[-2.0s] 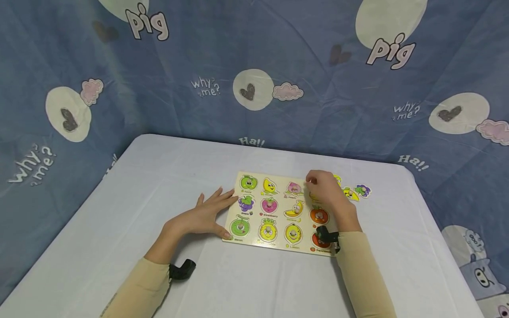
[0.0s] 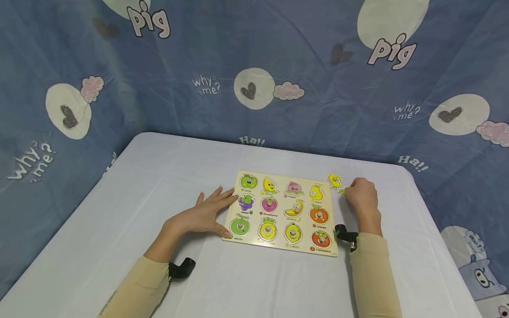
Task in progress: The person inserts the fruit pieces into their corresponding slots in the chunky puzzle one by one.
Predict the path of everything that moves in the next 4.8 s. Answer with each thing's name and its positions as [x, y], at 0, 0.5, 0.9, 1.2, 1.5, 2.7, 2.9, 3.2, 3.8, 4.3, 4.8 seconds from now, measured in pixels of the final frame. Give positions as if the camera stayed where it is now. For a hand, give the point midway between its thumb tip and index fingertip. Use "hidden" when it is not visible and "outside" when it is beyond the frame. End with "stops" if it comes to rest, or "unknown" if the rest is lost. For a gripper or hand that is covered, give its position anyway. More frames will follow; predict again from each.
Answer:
yellow mango puzzle piece: [344, 192] [342, 192] [341, 192] [335, 189] [332, 187] [314, 186] [310, 185] [303, 183] [293, 182] [279, 182] [270, 184]
right hand: [341, 192] [340, 192] [339, 191] [333, 189] [329, 187] [308, 182] [304, 182] [297, 182] [285, 183] [271, 182] [264, 184]

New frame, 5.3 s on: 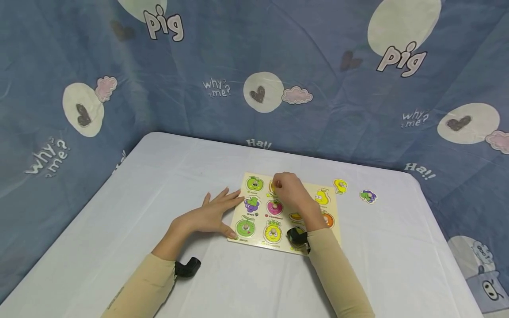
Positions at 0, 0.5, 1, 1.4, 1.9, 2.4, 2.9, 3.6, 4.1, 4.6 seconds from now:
right hand: [268, 188] [266, 188] [265, 187] [267, 183] [281, 180] [296, 179] [307, 181] [324, 182] [345, 186] [352, 191]

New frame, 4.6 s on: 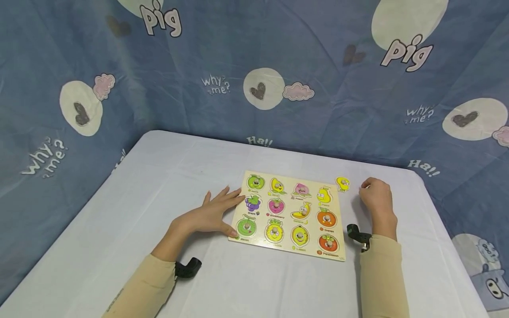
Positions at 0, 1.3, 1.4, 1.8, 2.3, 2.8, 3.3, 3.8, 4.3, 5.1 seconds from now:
purple grape puzzle piece: hidden [373, 192] [373, 192] [373, 193] [373, 195] [373, 194] [368, 195] [362, 193] [358, 194] [347, 192]
right hand: [355, 189] [367, 194] [367, 194] [367, 195] [366, 197] [365, 196] [361, 196] [356, 194] [351, 193] [339, 191]

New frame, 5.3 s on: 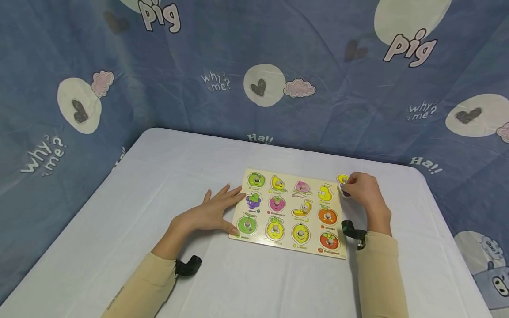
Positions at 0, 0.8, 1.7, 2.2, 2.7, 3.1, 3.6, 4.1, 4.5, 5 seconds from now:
purple grape puzzle piece: [344, 190] [334, 190] [321, 192] [314, 193] [308, 194] [303, 196] [296, 195] [286, 196] [278, 198] [270, 198]
right hand: [337, 189] [327, 188] [312, 190] [305, 193] [300, 195] [296, 195] [287, 195] [279, 195] [270, 196] [263, 196]

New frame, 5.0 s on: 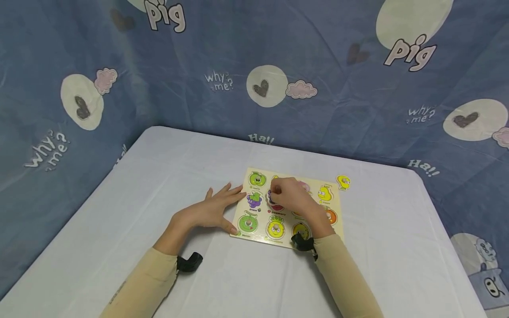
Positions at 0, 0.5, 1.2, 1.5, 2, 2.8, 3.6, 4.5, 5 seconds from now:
purple grape puzzle piece: [271, 198] [266, 198] [256, 199] stops
right hand: [264, 196] [258, 196] [250, 198] [248, 197] [245, 197] [244, 198] [252, 192] [274, 184] [279, 182]

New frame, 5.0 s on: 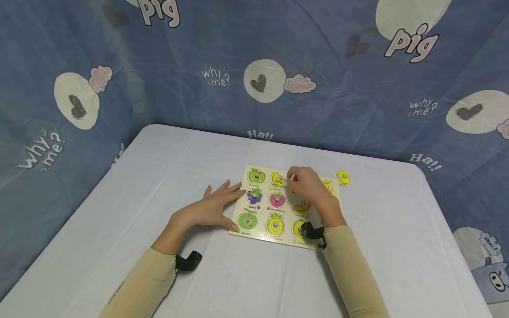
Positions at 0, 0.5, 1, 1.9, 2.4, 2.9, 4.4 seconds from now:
right hand: [278, 180] [288, 177] [297, 174] [319, 169] [328, 173] [336, 174] [337, 179]

